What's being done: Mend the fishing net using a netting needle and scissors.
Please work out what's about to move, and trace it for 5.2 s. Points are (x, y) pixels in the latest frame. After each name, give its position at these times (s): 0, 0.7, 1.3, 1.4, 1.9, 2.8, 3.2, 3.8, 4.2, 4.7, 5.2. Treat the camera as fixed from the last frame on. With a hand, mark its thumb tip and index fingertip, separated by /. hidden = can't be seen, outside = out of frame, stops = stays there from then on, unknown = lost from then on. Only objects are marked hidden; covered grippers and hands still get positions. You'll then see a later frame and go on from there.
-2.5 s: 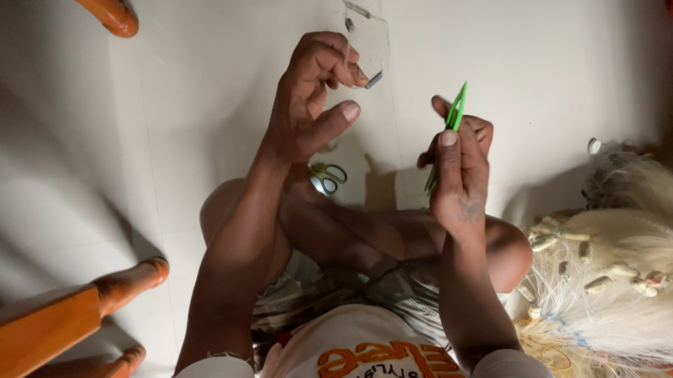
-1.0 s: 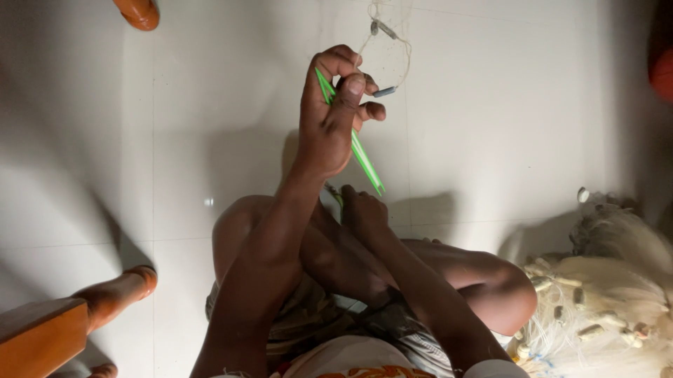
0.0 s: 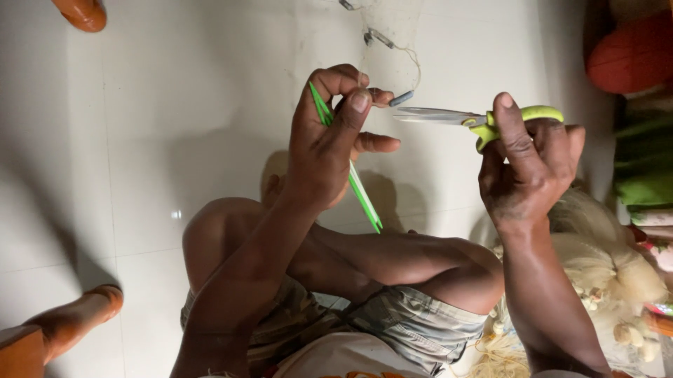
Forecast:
green netting needle: (346, 160) (351, 171) (354, 159) (353, 160) (351, 162) (293, 135) (253, 131) (332, 114) (394, 108) (464, 32) (507, 111)
green-handled scissors: (478, 121) (479, 123) (482, 118) (482, 119) (482, 126) (373, 159) (313, 173) (322, 169) stops
fishing net with small metal sinkers: (387, 63) (389, 65) (400, 67) (400, 68) (404, 76) (302, 16) (257, 7) (365, 5) outside outside (433, 23)
left hand: (362, 99)/(361, 92) (366, 104)/(367, 94) (377, 114)/(376, 109) (374, 113)/(375, 110) (372, 117)/(374, 122) (284, 70)/(278, 62) (210, 56)/(218, 58) (335, 62)/(334, 61) outside/(294, 10) (281, 29)/(287, 38) (301, 32)/(301, 46)
right hand: (512, 129)/(506, 101) (515, 128)/(504, 104) (516, 130)/(508, 97) (513, 129)/(508, 97) (518, 128)/(499, 99) (381, 173)/(387, 154) (329, 164)/(324, 161) (339, 130)/(337, 117) (381, 90)/(376, 84) outside (509, 71)/(509, 68)

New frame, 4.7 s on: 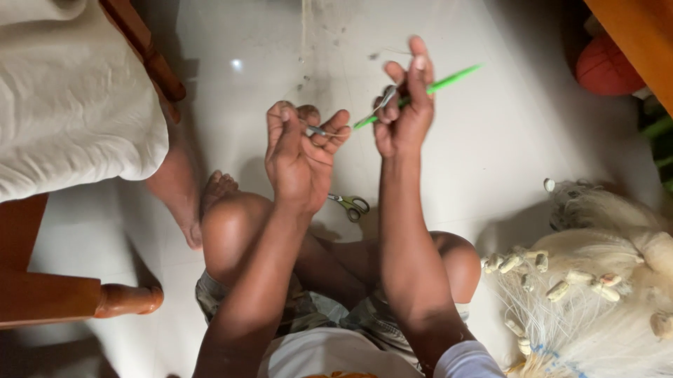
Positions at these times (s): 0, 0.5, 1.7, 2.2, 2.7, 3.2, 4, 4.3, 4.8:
green netting needle: (417, 94) (474, 139) (439, 127) (426, 102) (568, 99) outside outside outside outside
fishing net with small metal sinkers: (342, 84) (392, 94) (382, 84) (342, 96) (440, 68) (594, 61) (647, 70) outside outside
left hand: (291, 114)/(296, 118) (309, 115)/(310, 122) (386, 139)/(397, 126) (314, 183)/(332, 173) (340, 98)/(345, 96) (468, 85)/(468, 73) (553, 113)/(544, 98) (607, 168)/(605, 124) outside
right hand: (420, 64)/(411, 43) (462, 111)/(464, 110) (432, 107)/(408, 82) (454, 65)/(426, 44) (572, 59)/(570, 40) outside outside outside outside

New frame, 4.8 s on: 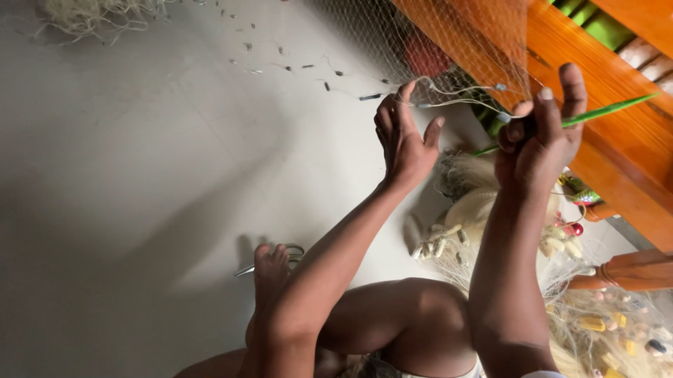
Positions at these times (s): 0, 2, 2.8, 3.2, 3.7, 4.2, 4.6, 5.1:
green netting needle: (568, 123) (467, 91) (288, 217) (218, 253) (247, 301) (250, 312) (255, 299) (248, 304)
green-handled scissors: (276, 259) (276, 259) (276, 259) (276, 259) (235, 322) (232, 329) (236, 315) (231, 321)
fishing net with small metal sinkers: (431, 58) (347, 113) (128, 202) outside outside outside outside outside
left hand: (440, 119)/(412, 84) (309, 191)/(303, 121) outside outside unknown
right hand: (544, 91)/(567, 70) (487, 45)/(486, 53) (274, 199)/(264, 199) (191, 243)/(181, 245) (257, 311)/(261, 304) (255, 318)/(265, 314) (258, 305)/(268, 299) (259, 310)/(262, 302)

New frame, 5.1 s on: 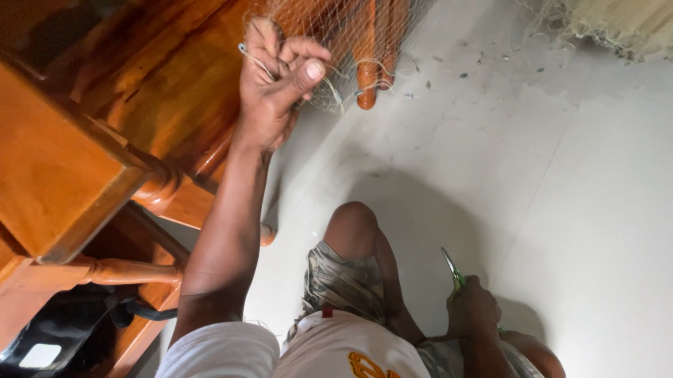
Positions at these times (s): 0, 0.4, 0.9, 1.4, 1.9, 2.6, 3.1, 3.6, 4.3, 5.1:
green netting needle: (460, 281) (475, 276) (482, 218) (585, 269) (655, 345) (598, 305) (554, 272) (580, 258) (556, 236) (564, 234)
green-handled scissors: (456, 276) (468, 274) (493, 208) (619, 259) outside (643, 301) (599, 266) (608, 248) (576, 210) (591, 207)
fishing net with small metal sinkers: (347, 47) (353, 51) (423, 117) (499, 146) (659, 209) (596, 170) (517, 146) (490, 111) (501, 123) (522, 128)
left hand: (321, 66)/(272, 57) (301, 49)/outside (357, 149)/(367, 132) (396, 148)/(410, 143) (630, 208)/(668, 256) (540, 172)/(557, 164) (471, 132)/(482, 139) (426, 112)/(447, 137) (495, 153)/(468, 155) (522, 165)/(485, 173)
right hand: (461, 294)/(466, 293) (464, 289)/(480, 283) (463, 211)/(468, 210) (563, 232)/(600, 233) (626, 295)/(669, 314) (561, 257)/(595, 267) (516, 231)/(550, 239) (532, 235)/(577, 229) (539, 215)/(578, 188) (551, 209)/(589, 184)

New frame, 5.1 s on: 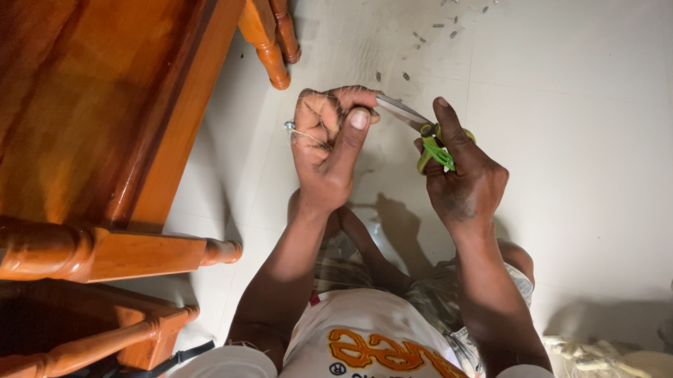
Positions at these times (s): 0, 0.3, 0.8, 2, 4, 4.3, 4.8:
green netting needle: (442, 158) (445, 156) (439, 152) (465, 143) outside outside (564, 86)
green-handled scissors: (428, 131) (433, 132) (428, 130) (454, 123) (399, 229) stops
fishing net with small metal sinkers: (347, 79) (345, 76) (337, 71) (346, 61) (452, 76) (389, 68) (358, 102)
left hand: (361, 114)/(338, 133) (354, 111)/(334, 128) (344, 113)/(322, 122) (347, 97)/(326, 105) (460, 127)/(411, 126) (415, 114)/(369, 118) (392, 140)/(390, 135)
right hand: (427, 138)/(441, 107) (425, 140)/(443, 107) (419, 139)/(432, 105) (438, 145)/(453, 110) outside unknown

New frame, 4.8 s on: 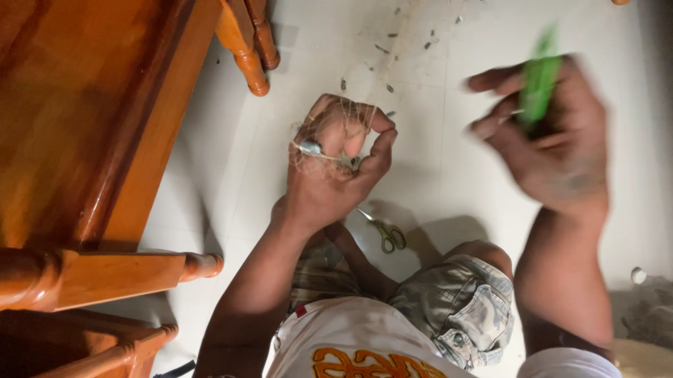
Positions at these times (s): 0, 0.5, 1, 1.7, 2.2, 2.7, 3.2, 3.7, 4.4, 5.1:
green netting needle: (538, 84) (445, 139) (428, 130) (394, 123) (400, 120) (402, 121) (403, 125) (376, 123) (380, 119) (425, 83)
fishing net with small metal sinkers: (347, 100) (346, 106) (335, 95) (295, 90) (307, 90) (310, 91) (310, 92) (301, 71) (321, 76) (394, 68)
left hand: (382, 137)/(380, 132) (372, 147)/(345, 168) (359, 147)/(309, 155) (301, 131)/(281, 152) (319, 129)/(291, 144) (324, 129)/(293, 143) (328, 130)/(293, 143) (321, 108)/(296, 109) (345, 111)/(330, 113) (422, 106)/(406, 103)
right hand: (480, 119)/(508, 90) (402, 141)/(400, 135) (380, 158)/(386, 121) (341, 128)/(338, 122) (345, 124)/(342, 125) (348, 122)/(345, 127) (348, 124)/(347, 128) (393, 118)/(369, 104) (383, 111)/(377, 116) (424, 102)/(424, 69)

